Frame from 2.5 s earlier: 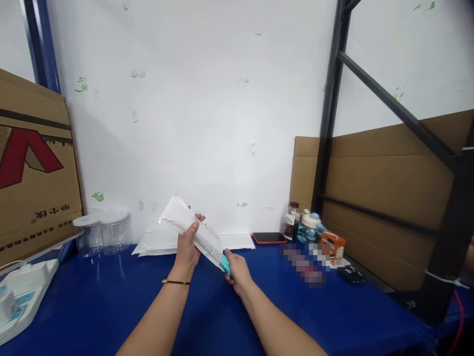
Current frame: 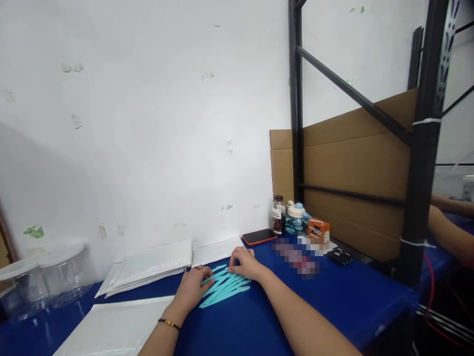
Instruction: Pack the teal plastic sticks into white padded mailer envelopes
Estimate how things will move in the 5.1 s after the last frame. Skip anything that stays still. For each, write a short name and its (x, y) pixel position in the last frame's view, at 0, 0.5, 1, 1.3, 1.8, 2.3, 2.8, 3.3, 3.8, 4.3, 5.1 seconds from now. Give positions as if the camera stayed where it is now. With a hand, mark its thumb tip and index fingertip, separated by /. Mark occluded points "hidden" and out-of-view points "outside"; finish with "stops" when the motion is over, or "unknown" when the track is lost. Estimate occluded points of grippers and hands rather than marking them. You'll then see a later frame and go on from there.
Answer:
left hand: (211, 278)/(212, 278) (202, 274)/(203, 273) (215, 282)/(213, 284) (209, 278)/(210, 280) (211, 284)/(210, 280) (205, 276)/(205, 279) (217, 284)/(215, 286) (202, 275)/(203, 279) (215, 286)/(216, 289) (205, 278)/(206, 275) (207, 280)/(206, 278)
right hand: (227, 270)/(231, 269) (240, 259)/(243, 259) (229, 278)/(232, 274) (232, 270)/(234, 269) (236, 275)/(236, 272) (238, 271)/(240, 268) (233, 283)/(237, 278) (237, 268)/(241, 266) (238, 285)/(238, 281) (240, 272)/(241, 268) (245, 277)/(246, 272)

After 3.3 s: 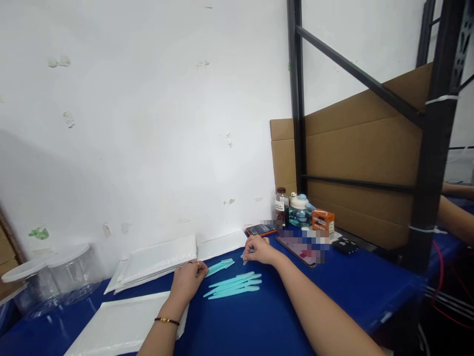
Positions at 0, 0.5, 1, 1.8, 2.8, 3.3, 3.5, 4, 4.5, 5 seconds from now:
teal plastic stick: hidden hidden (235, 294) (235, 294) (235, 294) (235, 294) (234, 294) (224, 283) (220, 276) (221, 274)
left hand: (207, 270)/(208, 274) (221, 280)/(221, 283) (211, 273)/(211, 269) (212, 275)/(211, 272) (225, 282)/(225, 282) (205, 272)/(207, 271) (223, 284)/(220, 280) (214, 283)/(215, 290) (211, 276)/(210, 282) (210, 273)/(210, 279)
right hand: (241, 262)/(246, 259) (244, 278)/(244, 275) (245, 265)/(245, 261) (250, 270)/(251, 265) (249, 285)/(247, 279) (248, 260)/(248, 256) (250, 295)/(249, 285) (250, 265)/(250, 262) (245, 271)/(242, 272) (239, 263)/(237, 265)

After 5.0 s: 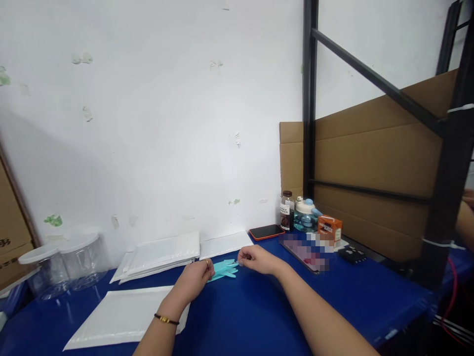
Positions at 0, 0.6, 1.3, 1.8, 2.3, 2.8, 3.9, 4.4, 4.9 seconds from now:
teal plastic stick: (224, 271) (228, 294) stops
teal plastic stick: hidden hidden (224, 269) (225, 272) (225, 270) (227, 289) stops
left hand: (213, 270)/(212, 276) (214, 277)/(218, 270) (214, 273)/(214, 272) (216, 275)/(215, 275) (219, 269)/(216, 272) (218, 279)/(218, 274) (215, 268)/(216, 272) (221, 278)/(220, 278) (214, 273)/(215, 278)
right hand: (241, 262)/(240, 264) (253, 257)/(250, 259) (243, 266)/(242, 265) (243, 268)/(240, 268) (238, 262)/(237, 262) (257, 249)/(255, 250) (243, 260)/(242, 262) (246, 259)/(244, 262) (252, 272)/(251, 270)

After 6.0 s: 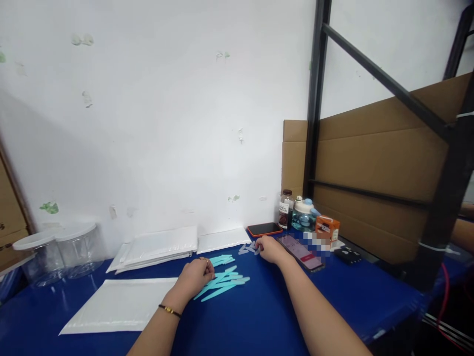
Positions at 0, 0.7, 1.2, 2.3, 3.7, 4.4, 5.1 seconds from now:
teal plastic stick: hidden (224, 265) (223, 267) (224, 276) hidden hidden hidden
teal plastic stick: hidden hidden hidden (218, 263) (221, 250) (222, 252) hidden
left hand: (212, 275)/(212, 276) (213, 269)/(213, 270) (214, 269)/(214, 269) (208, 268)/(210, 263) (214, 251)/(211, 268) (216, 253)/(212, 270) (213, 270)/(215, 269)
right hand: (264, 252)/(257, 250) (250, 262)/(243, 259) (239, 264)/(232, 264) (252, 249)/(250, 249) (238, 242)/(233, 243) (235, 247)/(229, 248) (247, 251)/(243, 250)

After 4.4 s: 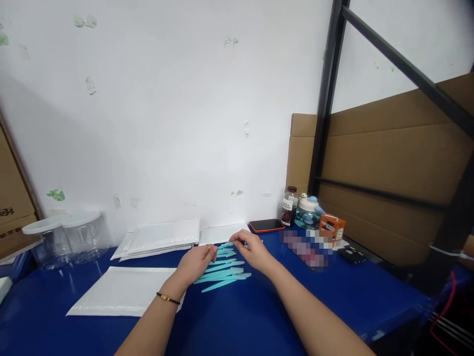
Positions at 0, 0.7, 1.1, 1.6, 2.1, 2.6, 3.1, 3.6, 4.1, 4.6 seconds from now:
teal plastic stick: hidden hidden (223, 255) (223, 252) (226, 245) (225, 259) (225, 287) stops
teal plastic stick: hidden hidden hidden hidden hidden hidden hidden (218, 251) (223, 249) (228, 266)
left hand: (218, 247)/(214, 263) (214, 264)/(216, 262) (212, 264)/(212, 267) (214, 260)/(213, 262) (218, 248)/(218, 264) (225, 262)/(222, 270) (209, 259)/(213, 254) (208, 257)/(209, 260) (209, 252)/(210, 258) (214, 261)/(217, 261)
right hand: (237, 242)/(231, 243) (249, 246)/(245, 245) (246, 249)/(244, 251) (242, 247)/(240, 250) (240, 238)/(237, 241) (245, 240)/(240, 241) (261, 246)/(260, 247) (253, 249)/(250, 247) (244, 248)/(239, 248) (249, 243)/(243, 242)

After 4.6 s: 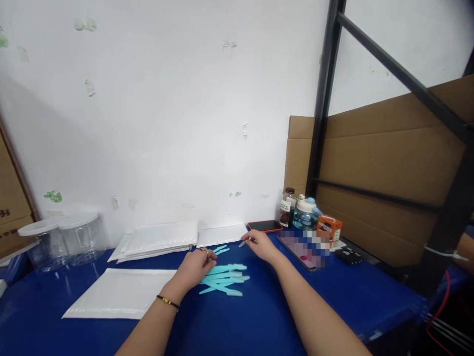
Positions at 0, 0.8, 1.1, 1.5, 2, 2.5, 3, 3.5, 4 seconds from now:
right hand: (246, 245)/(240, 244) (244, 247)/(244, 244) (239, 243)/(243, 239) (240, 241)/(244, 238) (239, 241)/(244, 239) (258, 234)/(252, 232) (252, 253)/(249, 251) (241, 251)/(238, 249) (239, 249)/(237, 247)

